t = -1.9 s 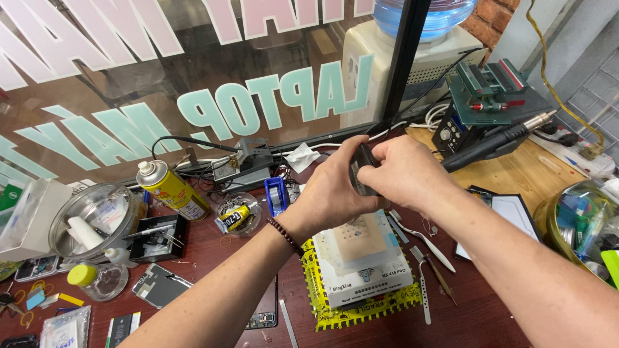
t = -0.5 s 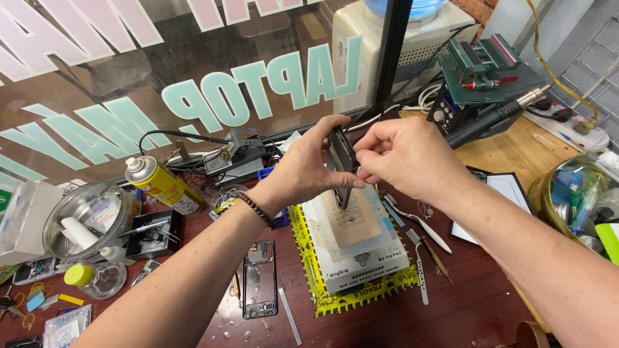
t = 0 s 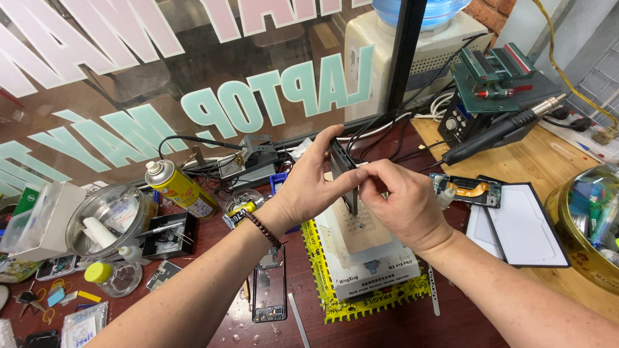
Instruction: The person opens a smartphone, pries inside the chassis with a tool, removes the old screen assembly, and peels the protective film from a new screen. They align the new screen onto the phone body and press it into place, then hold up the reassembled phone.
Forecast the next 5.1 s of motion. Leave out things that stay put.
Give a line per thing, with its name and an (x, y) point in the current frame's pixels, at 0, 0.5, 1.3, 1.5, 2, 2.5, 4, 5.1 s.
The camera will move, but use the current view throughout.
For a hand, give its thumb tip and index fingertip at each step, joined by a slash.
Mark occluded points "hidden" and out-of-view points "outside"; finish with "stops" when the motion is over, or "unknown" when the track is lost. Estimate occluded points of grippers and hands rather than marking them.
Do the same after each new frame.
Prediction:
black smartphone with hinged-open screen: (344, 176) (341, 178) (362, 180) (351, 184) (352, 187) (358, 187) (358, 174) (362, 175)
left hand: (364, 176)/(342, 125) (357, 185)/(336, 134) (337, 143)/(337, 141) (342, 150)/(356, 154) (340, 146)/(373, 168) (331, 145)/(371, 158) (355, 152)/(361, 152) (316, 140)/(351, 140)
right hand: (365, 179)/(365, 171) (354, 222)/(361, 213) (363, 169)/(355, 163) (348, 179)/(345, 162) (343, 178)/(341, 172) (342, 184)/(363, 173) (354, 172)/(344, 159) (366, 195)/(374, 170)

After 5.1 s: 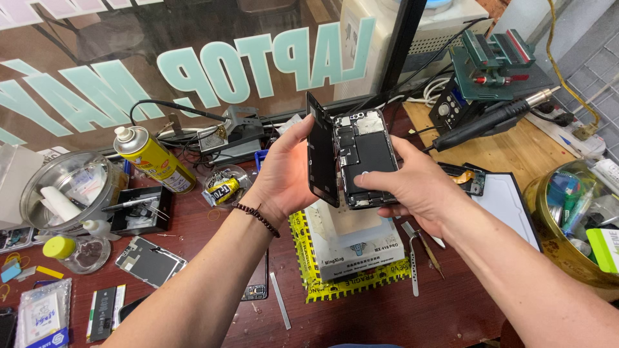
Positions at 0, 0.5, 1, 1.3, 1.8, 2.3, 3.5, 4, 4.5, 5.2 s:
black smartphone with hinged-open screen: (354, 157) (354, 157) (350, 148) (349, 149) (352, 150) (356, 150) (351, 154) (355, 155) (355, 149) (334, 182)
left hand: (310, 115)/(346, 118) (300, 126)/(334, 124) (294, 128)/(327, 126) (294, 127)/(327, 124) (296, 126)/(330, 125) (311, 115)/(348, 114) (295, 132)/(328, 128) (306, 137)/(337, 130) (304, 142)/(341, 132) (307, 141)/(328, 148)
right hand: (358, 178)/(366, 152) (366, 176)/(367, 145) (362, 166)/(363, 131) (362, 167)/(363, 135) (365, 167)/(366, 133) (372, 173)/(368, 140) (368, 177)/(368, 137) (373, 165)/(380, 143) (373, 165)/(384, 133) (365, 177)/(356, 177)

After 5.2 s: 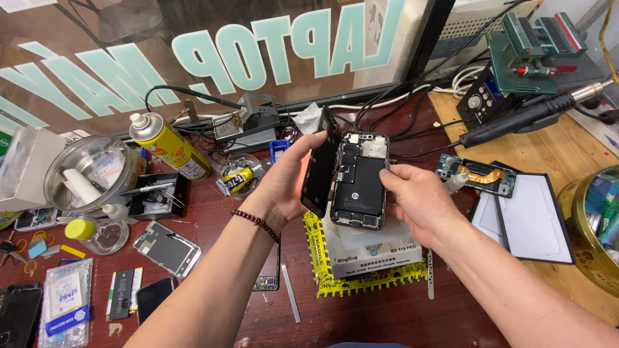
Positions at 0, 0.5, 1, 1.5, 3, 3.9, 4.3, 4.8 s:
silver metal tweezers: (430, 274) (430, 274) (430, 274) (430, 274) (365, 185) stops
left hand: (324, 133)/(345, 141) (335, 134)/(349, 153) (339, 136)/(348, 152) (330, 138)/(341, 156) (325, 139)/(347, 151) stops
right hand: (382, 172)/(373, 172) (368, 183)/(373, 184) (367, 187)/(379, 190) (416, 245)/(431, 250) (371, 183)/(362, 183) stops

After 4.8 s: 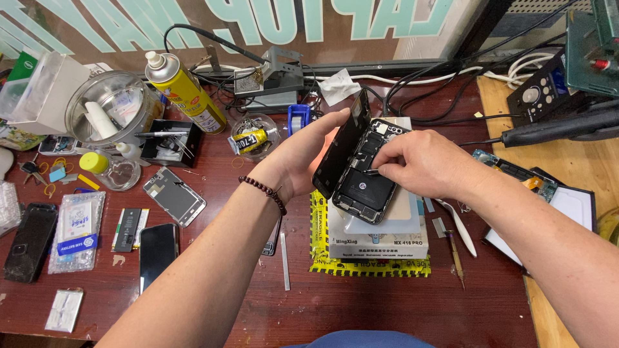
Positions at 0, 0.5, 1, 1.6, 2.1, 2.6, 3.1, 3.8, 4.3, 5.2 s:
silver metal tweezers: (375, 170) (378, 169) (377, 169) (376, 169) (457, 172) (451, 209) hidden hidden hidden hidden
gold precision screwdriver with purple band: (457, 257) (457, 257) (457, 257) (457, 257) (457, 257) (453, 263) (446, 200) (399, 134) (391, 139) (440, 119)
left hand: (346, 113)/(369, 130) (347, 112)/(368, 129) (346, 111)/(367, 129) (347, 111)/(368, 129) (346, 111)/(368, 127) (345, 110)/(356, 136) (344, 109)/(359, 133) (349, 107)/(363, 132) (349, 109)/(364, 132) (363, 113)/(379, 135)
right hand: (385, 171)/(376, 166) (385, 170)/(378, 166) (384, 170)/(379, 166) (383, 170)/(377, 166) (459, 176)/(460, 176) (440, 246)/(451, 243) (446, 207)/(446, 195) (384, 139)/(421, 89) (378, 145)/(409, 97) (430, 119)/(477, 82)

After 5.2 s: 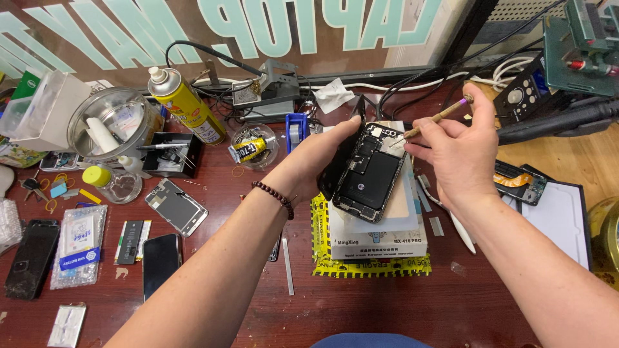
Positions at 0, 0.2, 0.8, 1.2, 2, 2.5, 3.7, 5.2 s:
gold precision screwdriver with purple band: (432, 119) (437, 117) (428, 108) (408, 109) (410, 101) stops
left hand: (359, 118)/(374, 139) (354, 122)/(369, 142) (362, 137)/(353, 108) (367, 139)/(360, 127) (367, 138)/(361, 135) stops
right hand: (422, 121)/(464, 85) (426, 120)/(468, 86) (420, 105)/(451, 84) (400, 104)/(430, 88) (396, 102)/(439, 73) stops

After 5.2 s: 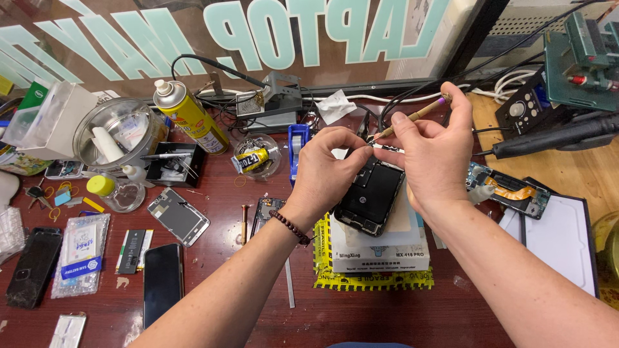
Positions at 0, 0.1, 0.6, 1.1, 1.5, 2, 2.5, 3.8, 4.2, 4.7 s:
gold precision screwdriver with purple band: (412, 117) (412, 117) (413, 119) (414, 117) (412, 120) (414, 120) (422, 116) (398, 142) (396, 143) (389, 141)
left hand: (369, 152)/(361, 150) (368, 152)/(361, 150) (369, 152)/(362, 150) (368, 150)/(362, 148) (368, 152)/(362, 148) (369, 154)/(361, 151) (355, 158)/(361, 130) (343, 139)/(352, 143) stops
right hand: (400, 117)/(440, 86) (400, 116)/(440, 85) (400, 118)/(441, 87) (400, 118)/(440, 87) (398, 121)/(437, 89) (401, 120)/(442, 90) (404, 124)/(448, 81) (386, 153)/(409, 108) (384, 153)/(405, 110) (381, 154)/(389, 113)

